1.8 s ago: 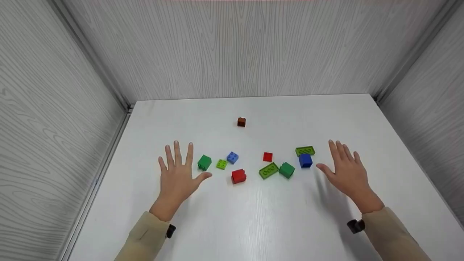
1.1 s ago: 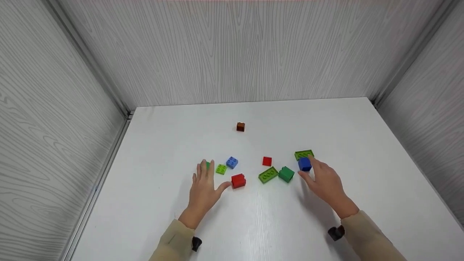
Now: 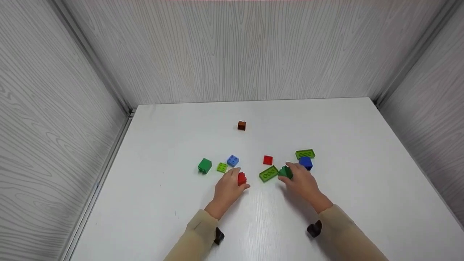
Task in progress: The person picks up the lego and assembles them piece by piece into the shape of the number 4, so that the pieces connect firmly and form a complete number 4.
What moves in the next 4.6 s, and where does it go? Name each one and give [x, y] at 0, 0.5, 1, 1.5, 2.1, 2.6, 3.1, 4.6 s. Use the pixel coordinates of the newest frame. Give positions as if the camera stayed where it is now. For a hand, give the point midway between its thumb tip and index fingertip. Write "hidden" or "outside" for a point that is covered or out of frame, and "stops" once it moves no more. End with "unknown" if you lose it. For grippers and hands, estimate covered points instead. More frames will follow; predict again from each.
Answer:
red square brick: [241, 178] [242, 179] [244, 180] [250, 185] [250, 186] [248, 183] [255, 183] [261, 189]
green square brick: [286, 172] [285, 173] [285, 176] [285, 177] [276, 184] [266, 192] [262, 195] hidden
left hand: [242, 173] [241, 174] [243, 175] [250, 180] [250, 182] [250, 179] [254, 179] [260, 186]
right hand: [279, 168] [280, 170] [281, 173] [280, 174] [272, 181] [263, 189] [258, 191] [256, 190]

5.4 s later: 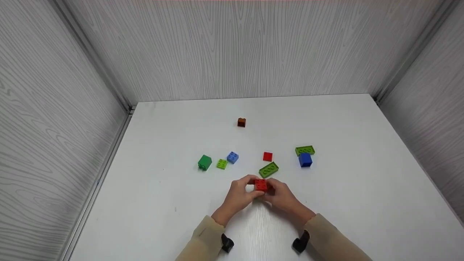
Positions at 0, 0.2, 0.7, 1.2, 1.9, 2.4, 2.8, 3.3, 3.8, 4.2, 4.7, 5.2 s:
long lime green plate: [269, 170] [269, 170] [269, 170] [269, 170] [269, 170] [269, 170] [269, 170] [269, 169] [267, 169] [262, 168] [255, 173] [249, 177]
left hand: [260, 182] [259, 183] [259, 184] [258, 185] [257, 180] [254, 166] [259, 165] [264, 168] [261, 168] [257, 167] [251, 169] [244, 173]

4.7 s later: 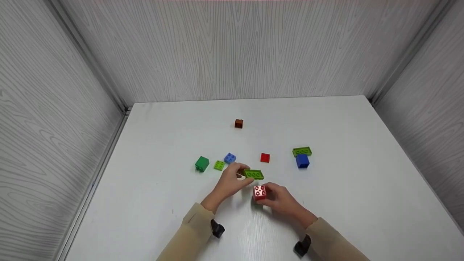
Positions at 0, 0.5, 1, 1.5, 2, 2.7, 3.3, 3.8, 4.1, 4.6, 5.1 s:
long lime green plate: [253, 174] [247, 179] [247, 184] [254, 187] stops
left hand: [249, 170] [242, 174] [246, 179] [259, 183] [263, 186] [264, 187] [263, 187] [259, 187] [255, 187] stops
right hand: [255, 192] [254, 192] [254, 192] [254, 192] [254, 191] [254, 191] [254, 190] [254, 192] [254, 192] [254, 192] [264, 189]

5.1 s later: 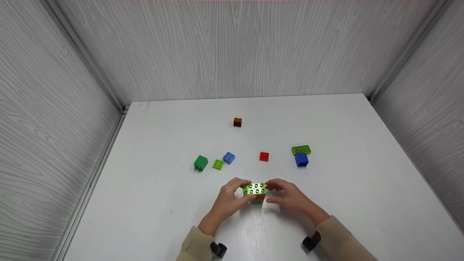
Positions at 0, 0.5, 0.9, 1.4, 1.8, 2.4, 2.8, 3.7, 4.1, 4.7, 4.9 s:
long lime green plate: [301, 150] [301, 150] [301, 150] [301, 150] [301, 150] [301, 150] [305, 147] [302, 149] [287, 158] [266, 171] [262, 174]
right hand: [263, 188] [284, 174] [304, 160] [309, 146] [307, 144] [302, 145] [307, 145] [297, 146] [283, 154] [262, 169] [257, 173]

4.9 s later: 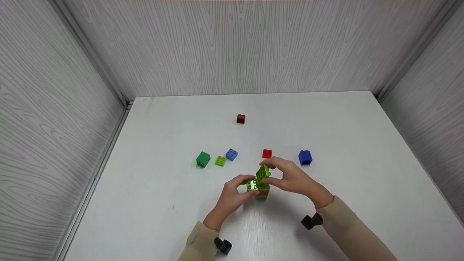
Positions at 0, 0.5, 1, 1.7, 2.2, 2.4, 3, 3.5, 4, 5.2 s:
long lime green plate: [263, 173] [260, 176] [261, 176] [252, 179] [249, 182] stops
right hand: [259, 171] [254, 174] [255, 174] [249, 179] [248, 181] [249, 182] [253, 181] stops

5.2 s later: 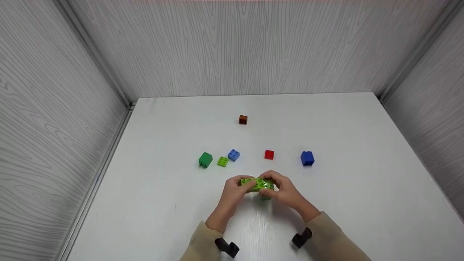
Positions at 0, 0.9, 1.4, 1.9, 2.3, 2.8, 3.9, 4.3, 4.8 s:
left hand: [252, 176] [252, 177] [253, 176] [255, 177] [254, 177] [252, 175] [220, 163] [205, 155] [201, 154]

